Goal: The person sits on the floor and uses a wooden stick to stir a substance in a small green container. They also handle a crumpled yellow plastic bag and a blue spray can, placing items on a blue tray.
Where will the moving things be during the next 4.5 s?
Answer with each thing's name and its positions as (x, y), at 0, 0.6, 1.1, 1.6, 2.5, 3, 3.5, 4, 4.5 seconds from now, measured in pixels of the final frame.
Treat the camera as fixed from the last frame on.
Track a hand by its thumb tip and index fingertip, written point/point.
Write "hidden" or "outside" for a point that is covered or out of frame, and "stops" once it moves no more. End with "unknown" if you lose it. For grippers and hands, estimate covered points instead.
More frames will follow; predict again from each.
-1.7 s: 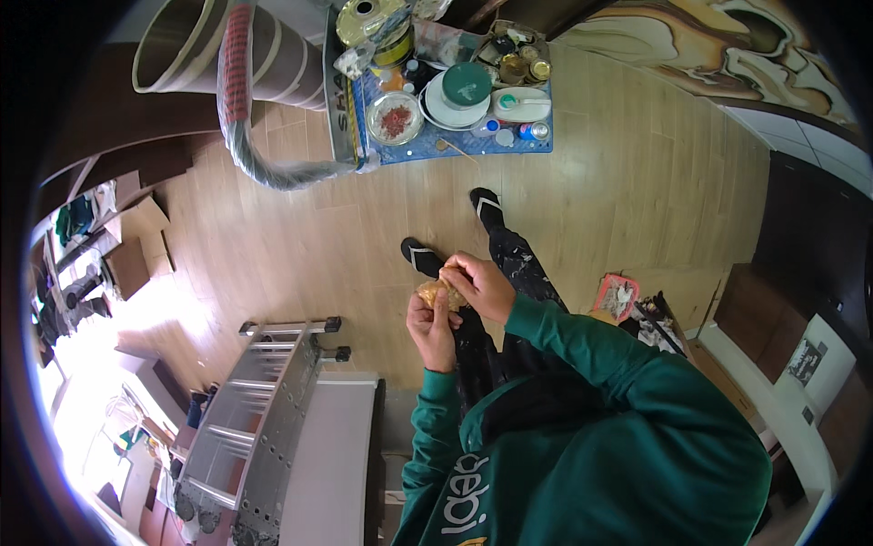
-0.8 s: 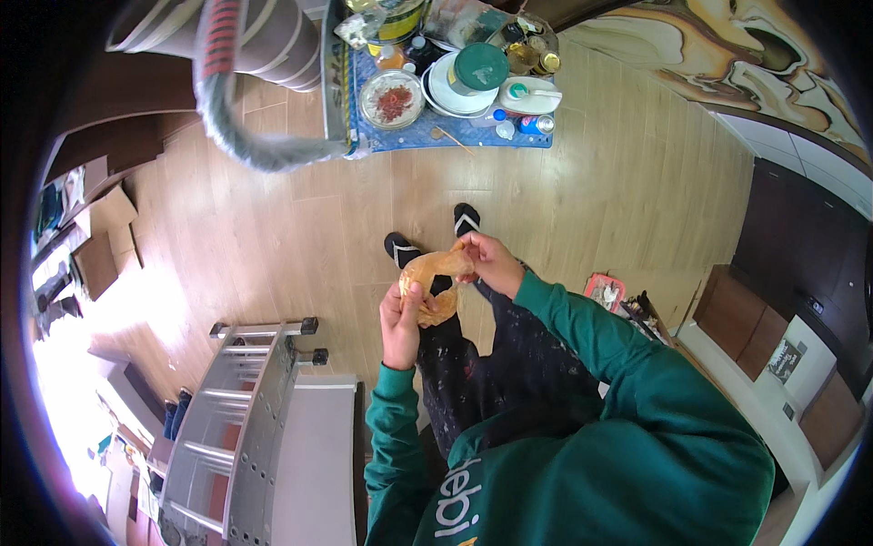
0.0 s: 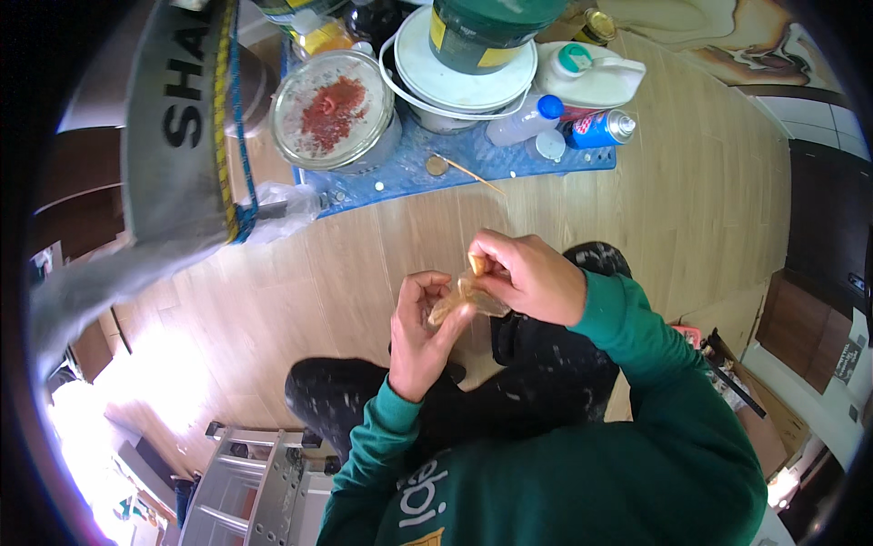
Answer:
crumpled yellow plastic bag: (467, 293) (442, 282) (412, 314) (406, 313) (395, 301) (400, 310) (399, 306) (398, 308) (400, 298)
left hand: (469, 313)/(445, 283) (393, 276)/(403, 265) (371, 286)/(379, 273) (395, 317)/(400, 305) (371, 285)/(386, 277) (368, 289)/(387, 270) (390, 308)/(391, 267) (385, 320)/(385, 265) (389, 317)/(374, 270)
right hand: (480, 286)/(480, 266) (489, 274)/(484, 264) (416, 293)/(423, 266) (424, 293)/(422, 287) (426, 296)/(417, 279) (420, 306)/(414, 298) (427, 318)/(408, 288) (421, 325)/(410, 304) (414, 319)/(417, 296)

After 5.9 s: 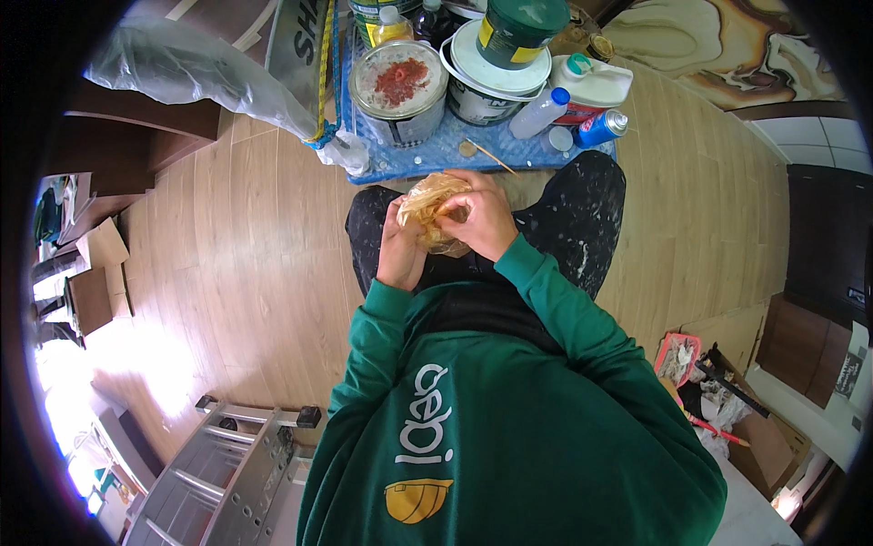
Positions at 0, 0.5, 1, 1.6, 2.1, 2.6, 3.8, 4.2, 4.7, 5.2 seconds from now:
crumpled yellow plastic bag: (431, 210) (439, 201) (402, 210) (397, 219) (411, 209) (410, 206) (407, 215) (404, 217) (427, 209) (431, 227)
left hand: (423, 228)/(416, 194) (425, 214)/(418, 187) (388, 226)/(381, 195) (384, 236)/(375, 210) (394, 223)/(386, 196) (403, 220)/(392, 193) (391, 230)/(386, 201) (388, 233)/(382, 203) (408, 220)/(407, 186) (419, 240)/(416, 213)
right hand: (442, 221)/(446, 211) (461, 194)/(465, 183) (473, 149)/(477, 144) (477, 152)/(476, 149) (447, 188)/(449, 176) (427, 217)/(428, 209) (471, 147)/(476, 144) (471, 151)/(473, 147) (451, 217)/(451, 205) (464, 244)/(464, 200)

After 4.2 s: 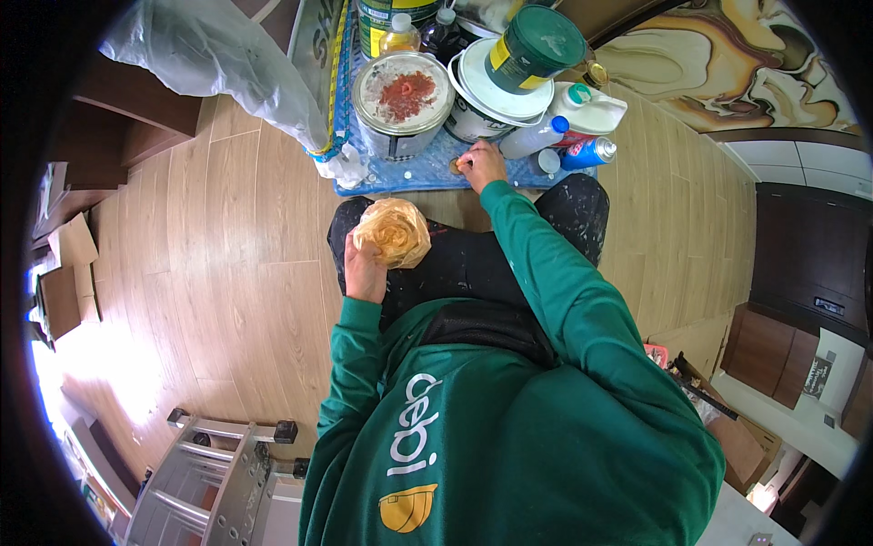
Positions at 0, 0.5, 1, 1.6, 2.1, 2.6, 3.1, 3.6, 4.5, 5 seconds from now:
crumpled yellow plastic bag: (391, 232) (419, 227) (423, 246) (438, 239) (473, 223) (481, 239) (519, 270) (511, 281) (534, 202) (483, 188)
left hand: (376, 248)/(369, 216) (400, 238)/(399, 202) (409, 257)/(405, 230) (402, 246)/(419, 227) (419, 244)/(415, 211) (484, 249)/(491, 226) (528, 282)/(520, 280) (527, 248)/(539, 254) (532, 172)/(541, 173) (482, 171)/(475, 160)
right hand: (458, 167)/(460, 164) (443, 236)/(441, 223) (458, 265)/(460, 221) (461, 260)/(454, 247) (526, 219)/(518, 203) (538, 252)/(535, 202) (562, 268)/(559, 261) (576, 267)/(580, 233) (522, 194)/(534, 174) (471, 209)/(463, 193)

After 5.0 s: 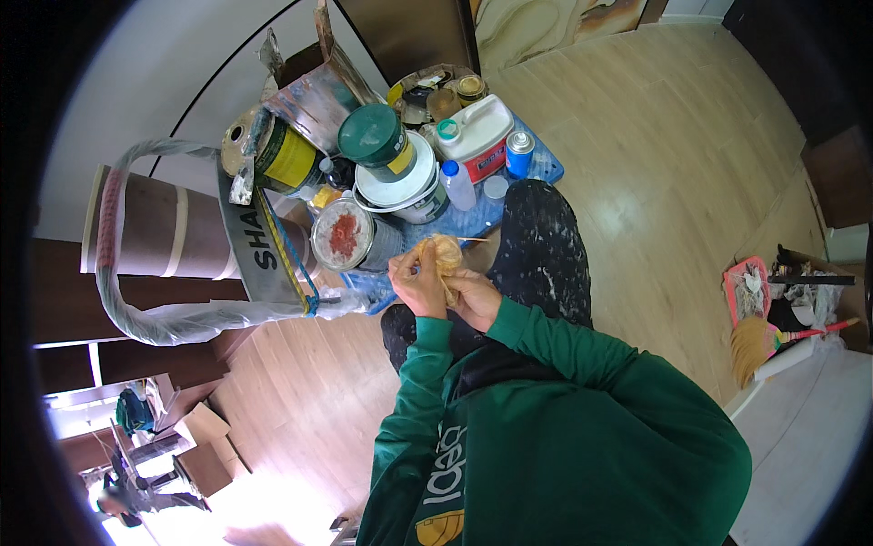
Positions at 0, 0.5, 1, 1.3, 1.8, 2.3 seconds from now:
crumpled yellow plastic bag: (439, 258) (439, 270) (450, 273) (423, 258) (461, 236) (417, 107)
left hand: (429, 248)/(419, 243) (430, 263)/(432, 260) (442, 278)/(440, 271) (413, 262)/(410, 254) (469, 272)/(464, 252) (425, 341)/(415, 320)
right hand: (440, 279)/(428, 271) (436, 271)/(435, 260) (444, 255)/(424, 250) (428, 266)/(413, 262) (460, 241)/(451, 233) (424, 100)/(421, 95)

